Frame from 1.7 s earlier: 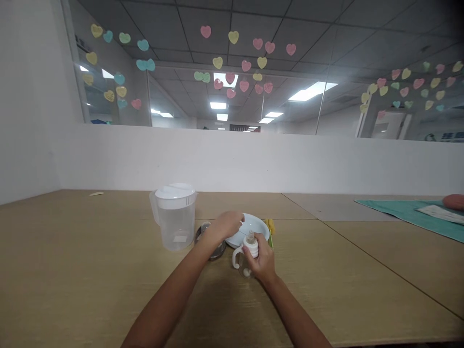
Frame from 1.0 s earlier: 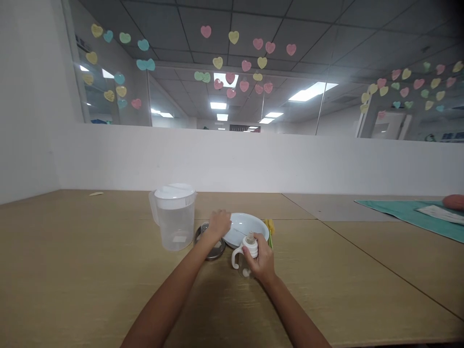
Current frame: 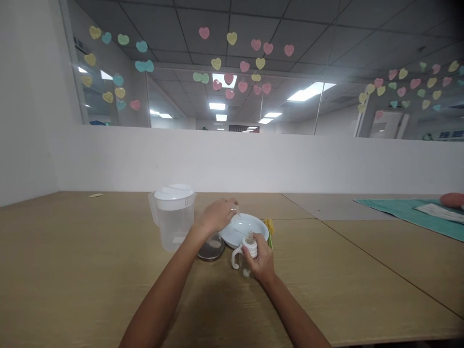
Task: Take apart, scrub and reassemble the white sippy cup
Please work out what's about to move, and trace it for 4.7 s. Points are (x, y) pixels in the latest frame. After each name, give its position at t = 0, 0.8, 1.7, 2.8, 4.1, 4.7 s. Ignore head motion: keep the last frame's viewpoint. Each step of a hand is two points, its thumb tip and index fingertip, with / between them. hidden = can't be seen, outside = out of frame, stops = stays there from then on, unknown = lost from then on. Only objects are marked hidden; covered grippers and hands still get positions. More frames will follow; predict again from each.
clear dome cap: (250, 236) (249, 232) (251, 234) (249, 235) (245, 217) (239, 237)
left hand: (234, 213)/(236, 207) (253, 238)/(255, 229) (250, 244)/(257, 233) (249, 246)/(258, 224) (247, 224)/(246, 212) (243, 239)/(249, 241)

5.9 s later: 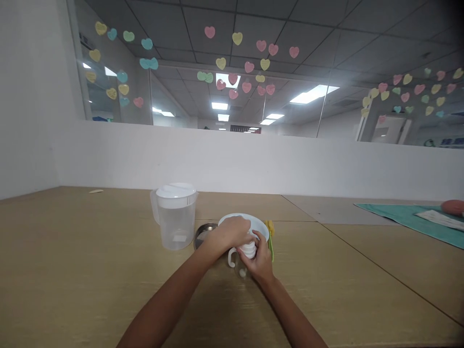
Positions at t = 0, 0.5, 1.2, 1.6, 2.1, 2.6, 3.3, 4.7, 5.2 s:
white screw collar ring: (249, 246) (250, 244) (256, 217) (255, 206) (267, 214) (267, 216) (241, 209) (275, 250) (275, 248)
silicone nipple with straw: hidden hidden (253, 205) (252, 199) (264, 207) (266, 208) (245, 206) (279, 238) (281, 245)
left hand: (252, 241)/(249, 238) (251, 235)/(248, 234) (259, 207)/(251, 210) (260, 198)/(247, 199) (273, 211)/(258, 206) (273, 211)/(260, 203) (247, 208)/(243, 208) (285, 243)/(277, 238) (279, 252)/(281, 246)
right hand: (241, 249)/(251, 232) (240, 249)/(251, 232) (244, 247)/(245, 240) (245, 248)/(251, 239) (251, 246)/(254, 227) (268, 239)/(264, 227) (264, 235)/(264, 231) (264, 248)/(267, 236) (268, 244)/(267, 243)

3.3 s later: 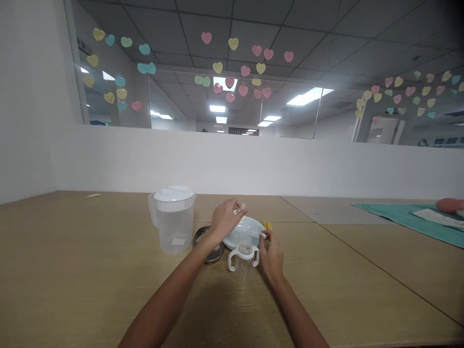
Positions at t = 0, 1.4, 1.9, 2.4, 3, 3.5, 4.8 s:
white screw collar ring: (239, 211) (274, 251) (273, 249) (276, 255) (276, 240) (262, 234) (250, 240)
silicone nipple with straw: (243, 208) (277, 240) (279, 246) (284, 248) (253, 213) (232, 233) hidden
left hand: (245, 210)/(241, 210) (283, 244)/(275, 240) (277, 253)/(279, 247) (277, 249)/(275, 248) (259, 214)/(258, 209) (230, 238)/(232, 232) (157, 191)/(158, 194)
right hand: (262, 236)/(262, 233) (262, 250)/(265, 238) (266, 246)/(266, 245) (264, 249)/(267, 249) (265, 237)/(282, 233) (257, 235)/(265, 231) (256, 237)/(258, 237)

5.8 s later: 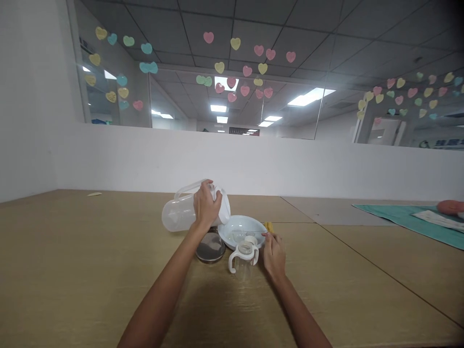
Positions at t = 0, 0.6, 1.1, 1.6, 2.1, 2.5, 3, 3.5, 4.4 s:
clear pitcher with white lid: (194, 209) (206, 215) (206, 215) (206, 215) (206, 216) (210, 218) (220, 221) (212, 222) (187, 214)
left hand: (217, 191)/(212, 182) (239, 198)/(237, 186) (243, 204)/(243, 193) (245, 205)/(246, 195) (244, 204)/(244, 195) (241, 202)/(240, 191) (236, 197)/(234, 187) (238, 200)/(237, 189) (168, 182)/(160, 180)
right hand: (269, 236)/(261, 235) (251, 249)/(250, 237) (249, 250)/(245, 241) (248, 250)/(242, 241) (247, 253)/(240, 246) (246, 252)/(242, 248) (246, 251)/(243, 249) (245, 251)/(244, 244) (246, 250)/(245, 245)

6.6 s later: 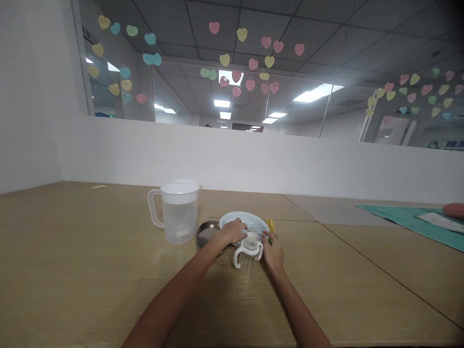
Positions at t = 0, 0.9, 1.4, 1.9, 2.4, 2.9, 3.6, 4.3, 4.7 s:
yellow sponge brush with green handle: (271, 226) (271, 226) (276, 232) (272, 233) (287, 229) (283, 228) stops
left hand: (246, 236)/(248, 231) (233, 232)/(239, 225) (232, 232)/(238, 224) unknown
right hand: (264, 236)/(262, 233) (268, 233)/(266, 229) (276, 242)/(275, 236) (273, 248)/(274, 239) (283, 244)/(287, 236) (282, 243)/(285, 236) stops

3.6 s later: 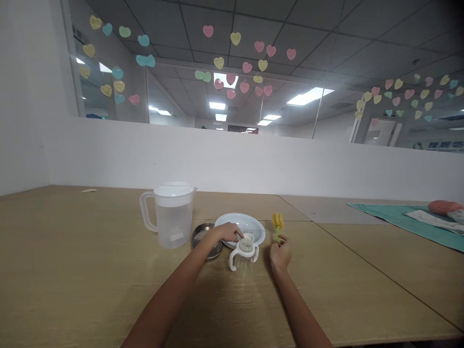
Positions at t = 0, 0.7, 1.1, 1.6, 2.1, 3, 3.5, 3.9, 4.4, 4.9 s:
silicone nipple with straw: hidden hidden hidden hidden hidden (240, 209) (248, 206) (246, 199) (242, 190) (233, 183)
yellow sponge brush with green handle: (278, 228) (277, 228) (276, 227) (276, 228) (277, 228) (278, 228) (302, 215) (260, 214) (254, 215) (254, 224)
left hand: (235, 242)/(244, 240) (235, 243)/(236, 242) (234, 242)/(235, 243) (236, 243)/(236, 243) (234, 243)/(234, 244) (235, 220)/(243, 220) (243, 204)/(248, 208) (251, 203)/(254, 202) (242, 194)/(245, 194) (234, 187)/(237, 187)
right hand: (278, 244)/(279, 236) (278, 244)/(278, 236) (278, 244)/(278, 237) (277, 244)/(277, 236) (277, 244)/(277, 237) (278, 243)/(278, 237) (294, 238)/(287, 232) (264, 237)/(263, 230) (263, 238)/(261, 230) (270, 240)/(266, 243)

